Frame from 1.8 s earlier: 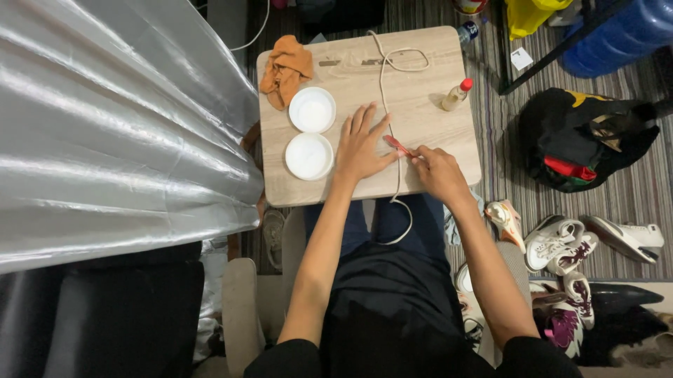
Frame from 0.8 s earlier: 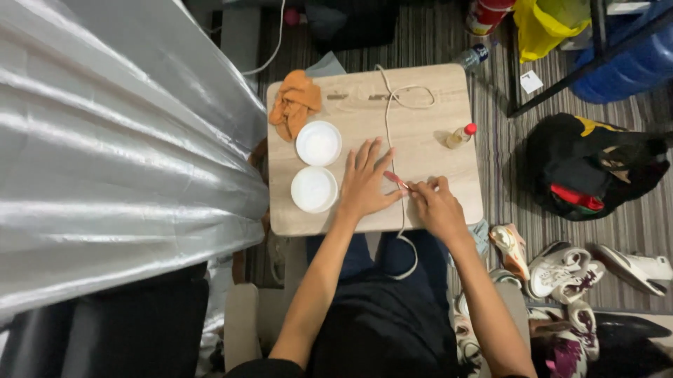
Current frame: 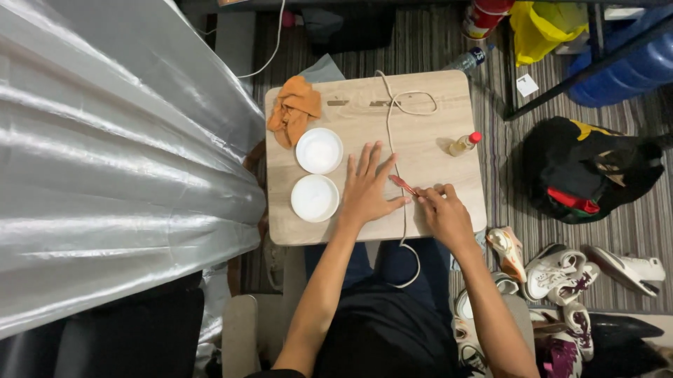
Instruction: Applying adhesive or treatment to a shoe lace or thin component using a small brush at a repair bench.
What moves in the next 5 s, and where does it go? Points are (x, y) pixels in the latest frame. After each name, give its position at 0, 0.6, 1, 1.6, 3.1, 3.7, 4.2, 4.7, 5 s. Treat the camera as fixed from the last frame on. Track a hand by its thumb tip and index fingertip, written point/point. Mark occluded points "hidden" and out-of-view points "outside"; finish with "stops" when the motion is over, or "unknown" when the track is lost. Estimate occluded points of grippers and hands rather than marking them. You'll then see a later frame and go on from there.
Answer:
right hand: (420, 199)/(418, 196) (421, 199)/(420, 196) (419, 200)/(417, 198) (420, 199)/(418, 198) (424, 206)/(425, 204) stops

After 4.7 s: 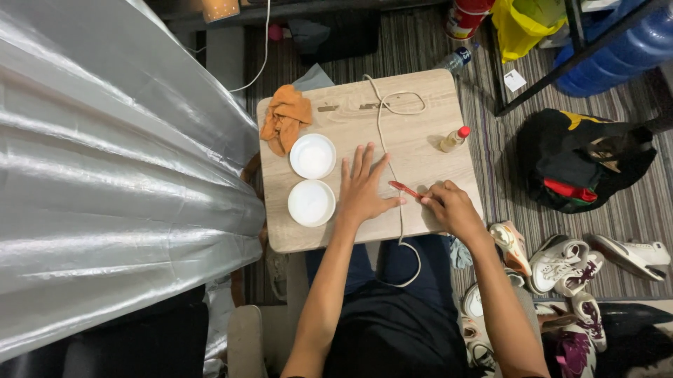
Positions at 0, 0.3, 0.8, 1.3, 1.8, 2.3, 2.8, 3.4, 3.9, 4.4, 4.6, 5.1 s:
red toothbrush: (407, 190) (408, 191) (409, 188) (408, 189) (412, 194) (414, 196) (417, 198) (420, 198) (415, 188) (416, 195) (412, 189) (414, 196)
right hand: (423, 202)/(425, 201) (425, 203)/(425, 202) (423, 200)/(424, 198) (424, 200)/(425, 199) (427, 203)/(428, 202) (431, 205)/(431, 205) (434, 208)/(433, 206) (437, 208)/(437, 206) (429, 199)/(431, 197) (431, 205)/(433, 204) (428, 200)/(429, 199) (432, 207)/(432, 205)

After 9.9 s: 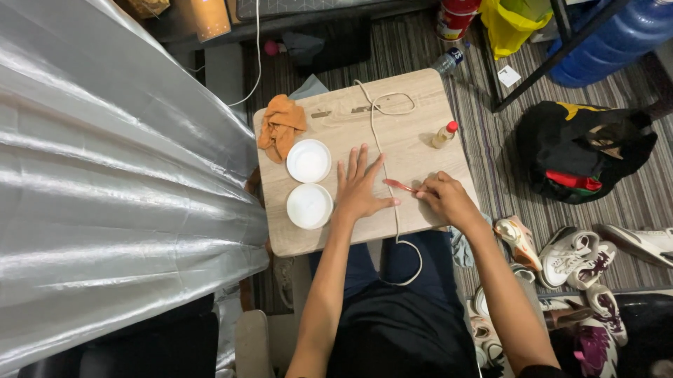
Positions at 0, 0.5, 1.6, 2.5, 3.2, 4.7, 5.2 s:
right hand: (419, 196)/(421, 194) (420, 203)/(422, 200) (416, 203)/(429, 207) (414, 189)/(423, 194) (412, 198)/(423, 199) (410, 197)/(421, 197) (413, 196)/(421, 194)

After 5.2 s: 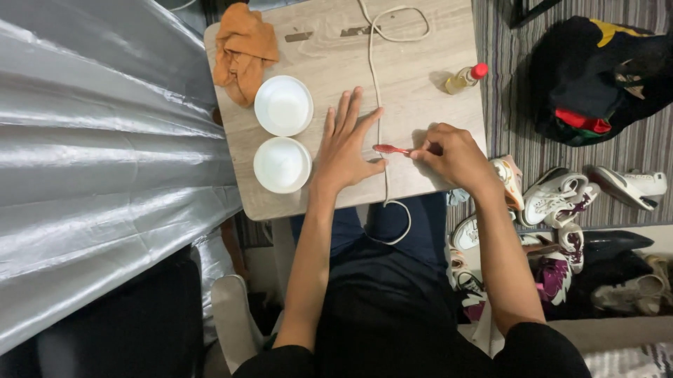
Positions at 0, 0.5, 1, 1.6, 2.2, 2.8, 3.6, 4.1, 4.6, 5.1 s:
red toothbrush: (396, 150) (396, 148) (398, 149) (395, 139) (397, 133) (395, 131) (393, 133) (396, 128) (401, 125) (405, 131)
right hand: (413, 154)/(424, 152) (412, 154)/(424, 151) (414, 155)/(426, 153) (411, 146)/(423, 146) (413, 141)/(425, 141) (409, 141)/(424, 141) (407, 142)/(421, 141) (411, 139)/(422, 138) (414, 135)/(425, 137) (420, 141)/(429, 142)

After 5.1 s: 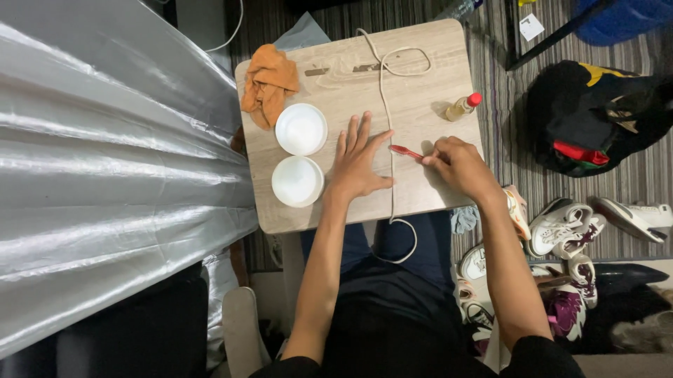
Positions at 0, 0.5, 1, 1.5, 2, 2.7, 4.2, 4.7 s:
red toothbrush: (410, 153) (408, 153) (409, 153) (411, 155) (408, 165) (406, 169) (403, 161) (402, 169)
right hand: (424, 162)/(432, 163) (422, 161)/(430, 161) (425, 162)/(432, 163) (425, 165)/(432, 165) (427, 172)/(430, 173) (423, 180)/(428, 181) (415, 187)/(408, 171) (414, 195)/(408, 180)

